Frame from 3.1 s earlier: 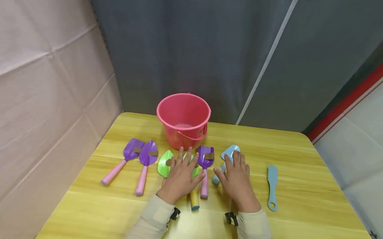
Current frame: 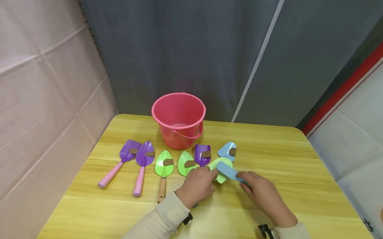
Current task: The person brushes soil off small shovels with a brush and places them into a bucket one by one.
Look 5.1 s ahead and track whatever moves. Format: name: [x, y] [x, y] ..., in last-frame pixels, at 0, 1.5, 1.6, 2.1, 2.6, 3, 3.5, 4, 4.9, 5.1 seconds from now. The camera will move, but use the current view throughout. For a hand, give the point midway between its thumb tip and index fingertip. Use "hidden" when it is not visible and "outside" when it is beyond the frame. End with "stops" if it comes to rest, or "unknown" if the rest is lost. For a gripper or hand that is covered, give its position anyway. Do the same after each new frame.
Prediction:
blue cleaning brush: [232, 173] [244, 164] [238, 169] [242, 163] [241, 160] [231, 170] [228, 171] [228, 166] [232, 158] [226, 164]
light green shovel with wooden handle: [215, 172] [217, 173] [216, 173] [216, 173] [215, 173] [214, 171] [213, 168] [214, 165] stops
left hand: [212, 184] [213, 186] [212, 186] [211, 185] [211, 185] [210, 182] [210, 180] [212, 177] stops
right hand: [240, 181] [249, 176] [246, 179] [247, 174] [247, 171] [241, 176] [237, 177] [238, 173] [238, 169] [235, 171]

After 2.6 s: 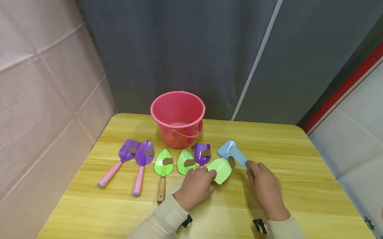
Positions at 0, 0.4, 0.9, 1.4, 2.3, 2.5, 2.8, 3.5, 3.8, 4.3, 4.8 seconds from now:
blue cleaning brush: [241, 159] [230, 169] [227, 170] [227, 165] [231, 157] [225, 163] [234, 156] [247, 152] [245, 152] [230, 159] [240, 154]
light green shovel with wooden handle: [215, 172] [214, 170] [213, 167] [214, 164] [214, 162] [214, 162] [214, 162] [214, 160] [215, 163] [218, 166] [220, 166]
left hand: [210, 184] [210, 182] [210, 179] [212, 176] [211, 175] [212, 175] [212, 175] [211, 170] [210, 172] [218, 174] [216, 179]
right hand: [247, 170] [240, 175] [237, 176] [237, 172] [238, 168] [235, 170] [240, 166] [253, 162] [251, 162] [237, 168] [245, 165]

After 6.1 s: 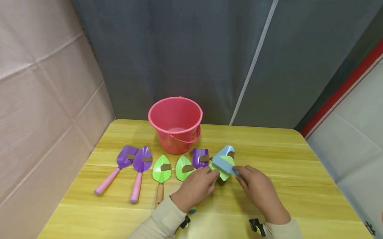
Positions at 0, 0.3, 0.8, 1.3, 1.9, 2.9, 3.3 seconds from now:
blue cleaning brush: [227, 167] [235, 161] [237, 160] [232, 164] [235, 161] [228, 164] [243, 157]
light green shovel with wooden handle: [217, 171] [216, 169] [217, 170] [217, 172] [217, 171] [215, 172] [211, 162]
left hand: [215, 183] [215, 183] [215, 184] [215, 184] [215, 183] [214, 184] [209, 175]
right hand: [237, 174] [242, 171] [242, 171] [239, 173] [242, 172] [239, 172] [248, 167]

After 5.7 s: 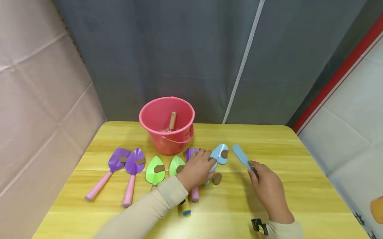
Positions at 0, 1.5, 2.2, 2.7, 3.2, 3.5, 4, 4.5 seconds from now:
blue cleaning brush: hidden [227, 165] [225, 169] [229, 164] [238, 157] [221, 167] stops

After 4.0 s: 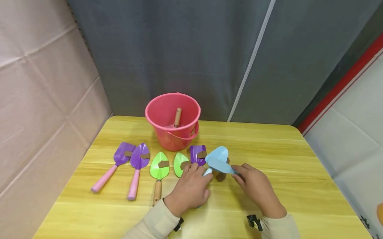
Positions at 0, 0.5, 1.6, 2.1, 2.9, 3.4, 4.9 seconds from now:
blue cleaning brush: [223, 167] [224, 167] [236, 156] [235, 156] [232, 159] [246, 151] [246, 150]
light blue shovel: [212, 167] [213, 167] [213, 168] [212, 168] [213, 170] [218, 171] [213, 163]
right hand: [236, 172] [236, 173] [240, 168] [239, 169] [240, 168] [253, 162] [253, 161]

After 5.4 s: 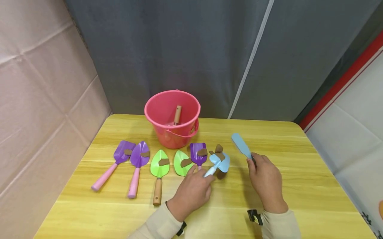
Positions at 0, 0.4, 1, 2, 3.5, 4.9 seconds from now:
blue cleaning brush: [244, 148] [237, 149] [234, 151] [226, 156] [224, 153] [231, 150]
right hand: [251, 159] [245, 160] [241, 162] [237, 163] [236, 160] [240, 159]

